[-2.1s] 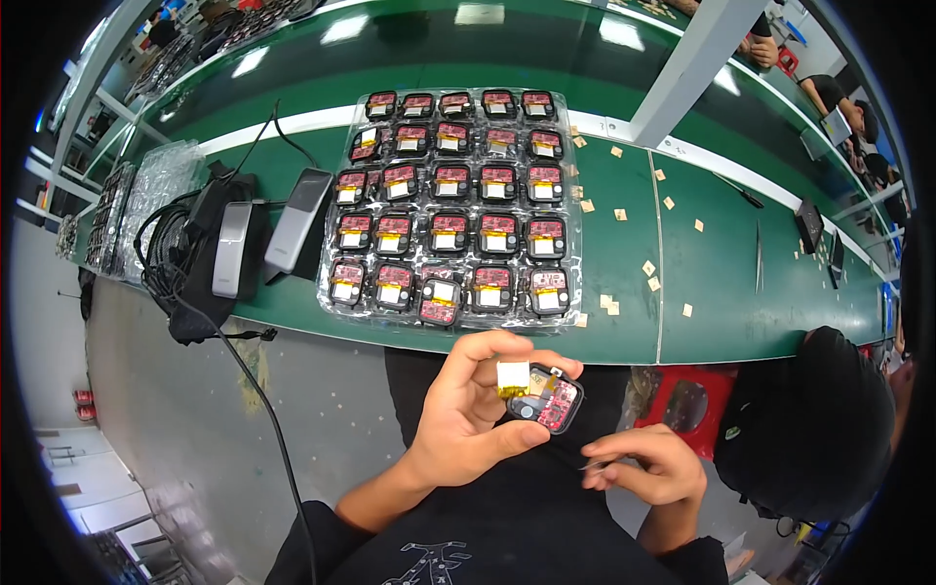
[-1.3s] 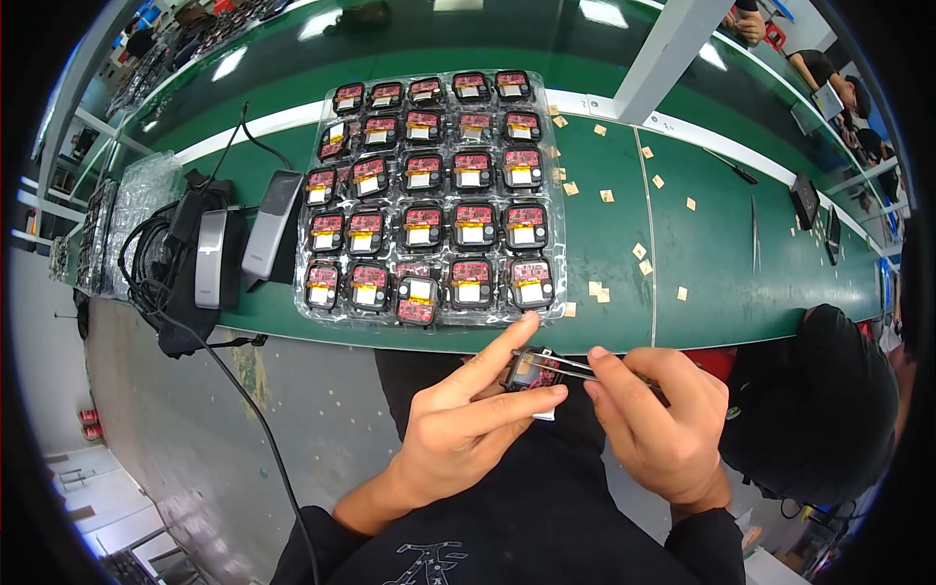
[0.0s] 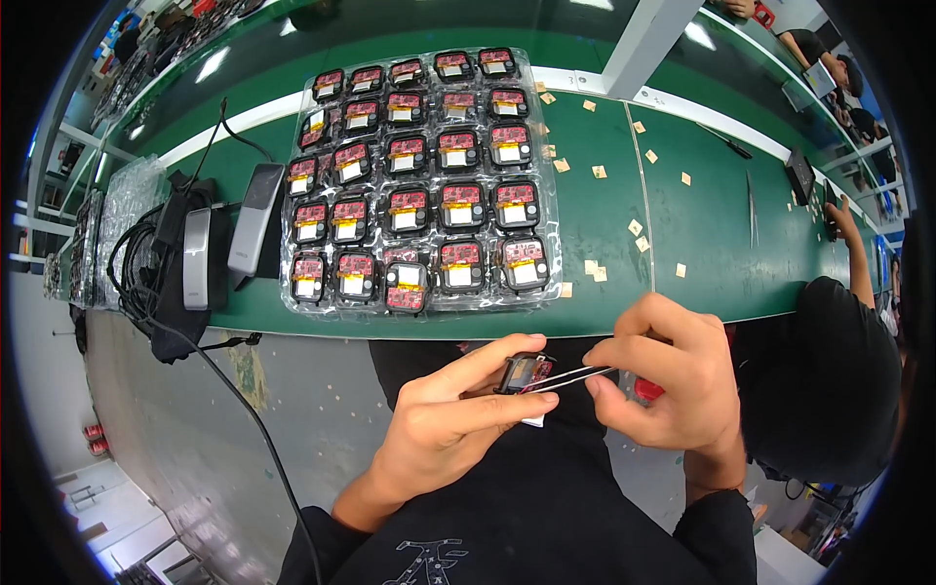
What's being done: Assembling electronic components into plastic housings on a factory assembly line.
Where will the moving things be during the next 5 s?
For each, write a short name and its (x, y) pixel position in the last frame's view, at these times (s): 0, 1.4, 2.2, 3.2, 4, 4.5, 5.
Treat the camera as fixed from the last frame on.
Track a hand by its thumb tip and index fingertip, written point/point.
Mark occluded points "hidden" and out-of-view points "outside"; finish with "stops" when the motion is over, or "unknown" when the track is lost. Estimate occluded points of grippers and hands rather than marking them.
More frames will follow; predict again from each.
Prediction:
black watch housing with red circuit board and battery: (526, 376) (520, 380) (512, 382) (502, 392) (516, 367) (512, 363) (531, 370)
metal tweezers: (579, 374) (573, 372) (562, 372) (603, 369) (562, 359) (567, 339) (573, 344)
left hand: (524, 410)/(555, 391) (523, 416)/(550, 398) (507, 415)/(538, 404) (510, 435)/(505, 427) (525, 381)/(513, 325) (531, 372)/(512, 317) (542, 407)/(504, 308)
right hand: (597, 376)/(601, 359) (592, 386)/(599, 368) (583, 382)/(590, 362) (637, 371)/(628, 356) (542, 382)/(540, 357) (542, 370)/(535, 356) (566, 363)/(558, 333)

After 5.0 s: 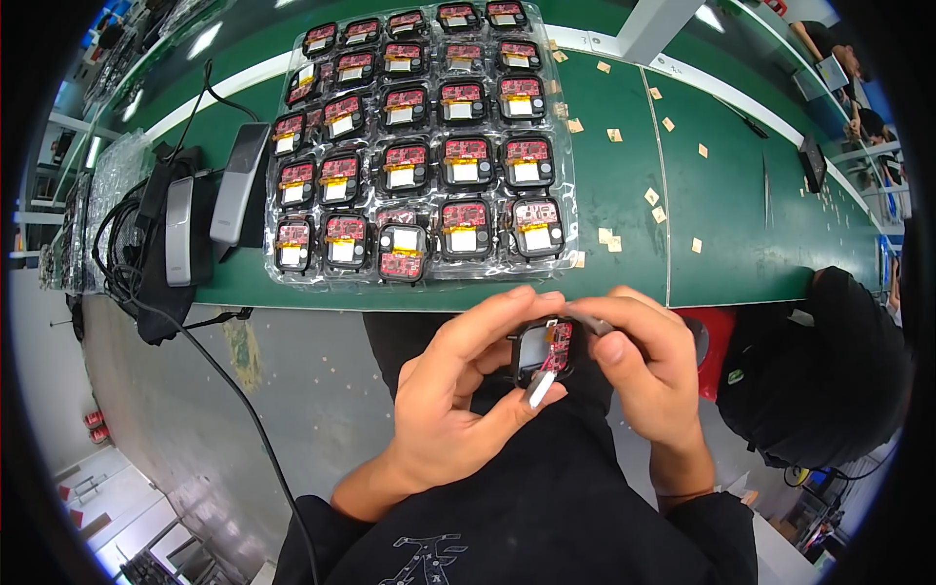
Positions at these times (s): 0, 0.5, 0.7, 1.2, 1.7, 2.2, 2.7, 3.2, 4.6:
black watch housing with red circuit board and battery: (544, 350) (533, 361) (528, 368) (527, 384) (521, 407) (533, 400) (530, 386) (517, 389) (503, 368)
metal tweezers: (591, 322) (602, 337) (598, 339) (577, 355) (587, 362) (574, 369) (565, 365) hidden (549, 373)
left hand: (556, 392)/(517, 278) (547, 408)/(533, 305) (542, 409)/(525, 303) (531, 422)/(544, 335) (524, 443)/(548, 361) (537, 441)/(554, 354) (534, 434)/(549, 338) (504, 448)/(536, 344) (445, 366)/(538, 333)
right hand: (583, 342)/(574, 309) (630, 344)/(624, 317) (639, 346)/(624, 319) (645, 372)/(621, 338) (641, 367)/(620, 342) (646, 371)/(619, 355) (643, 369)/(617, 353) (654, 396)/(663, 383) (622, 370)/(596, 358)

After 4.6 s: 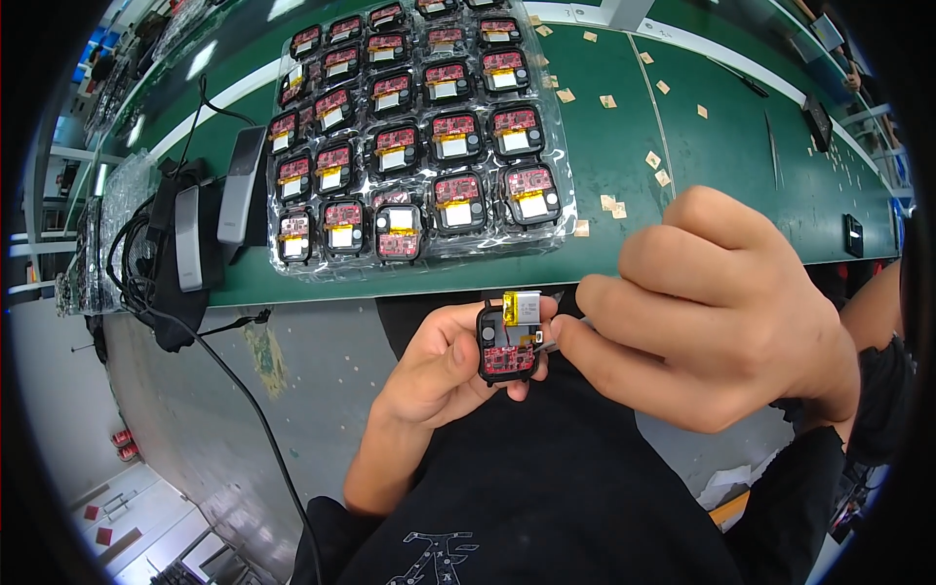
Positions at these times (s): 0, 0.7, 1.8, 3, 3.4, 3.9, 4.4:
black watch housing with red circuit board and battery: (507, 342) (504, 338) (499, 346) (530, 360) (525, 358) (527, 357) (518, 344)
metal tweezers: (553, 342) (563, 337) (572, 339) (564, 366) (563, 365) (563, 366) (566, 339)
left hand: (445, 341)/(544, 306) (442, 327)/(541, 301) (430, 317)/(541, 306) (487, 332)/(559, 342) (476, 330)/(564, 328) (483, 316)/(562, 340) (477, 286)/(564, 322)
right hand: (631, 336)/(600, 323) (620, 341)/(591, 321) (608, 339)/(581, 325) (614, 348)/(601, 346) (602, 340)/(592, 338) (608, 344)/(585, 335) (590, 334)/(571, 319)

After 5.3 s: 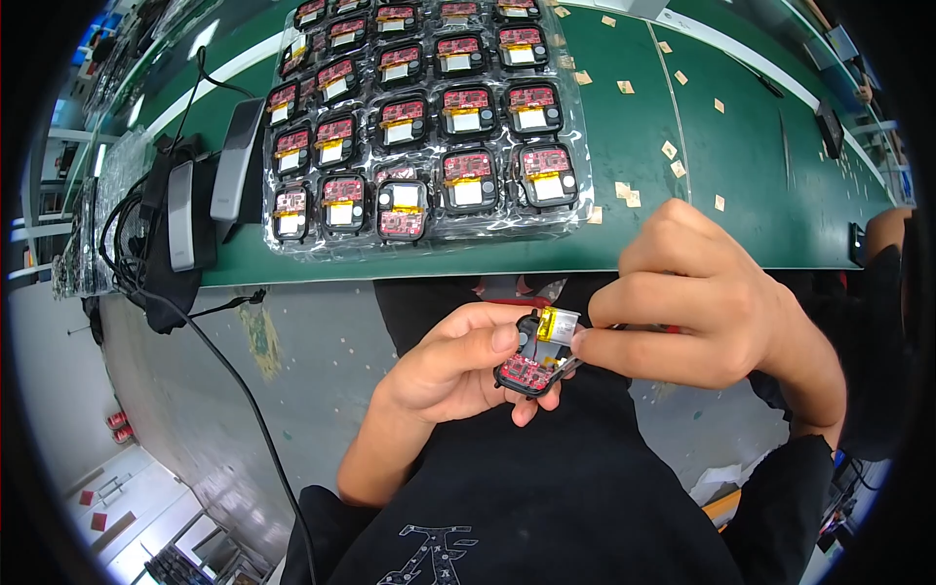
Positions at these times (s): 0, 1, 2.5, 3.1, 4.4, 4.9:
black watch housing with red circuit board and battery: (534, 358) (525, 348) (527, 324) (520, 328) (534, 320) (533, 316)
metal tweezers: (572, 363) (573, 346) (573, 338) (586, 338) (572, 332) (613, 308)
left hand: (494, 321)/(568, 328) (486, 318)/(562, 324) (494, 307)/(551, 283) (481, 301)/(554, 292) (506, 304)/(555, 278) (500, 320)/(545, 257)
right hand: (621, 349)/(596, 334) (604, 350)/(588, 327) (613, 342)/(613, 340) (631, 348)/(615, 336) (623, 337)/(606, 329) (646, 320)/(638, 305)

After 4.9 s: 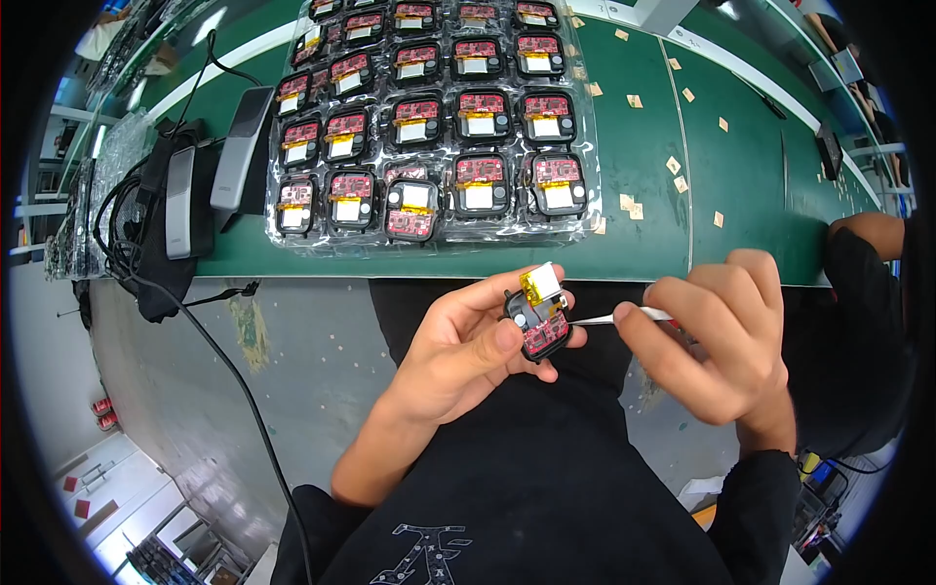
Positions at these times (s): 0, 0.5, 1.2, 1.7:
black watch housing with red circuit board and battery: (538, 322) (513, 300) (528, 305) (529, 297)
metal tweezers: (617, 317) (621, 283) (620, 288) (612, 287)
left hand: (507, 323)/(551, 263) (524, 308)/(525, 244) (548, 318)/(536, 254) (547, 309)/(533, 247)
right hand: (648, 330)/(643, 315) (647, 297)/(647, 273) (630, 298)/(636, 274) (612, 297)/(617, 268)

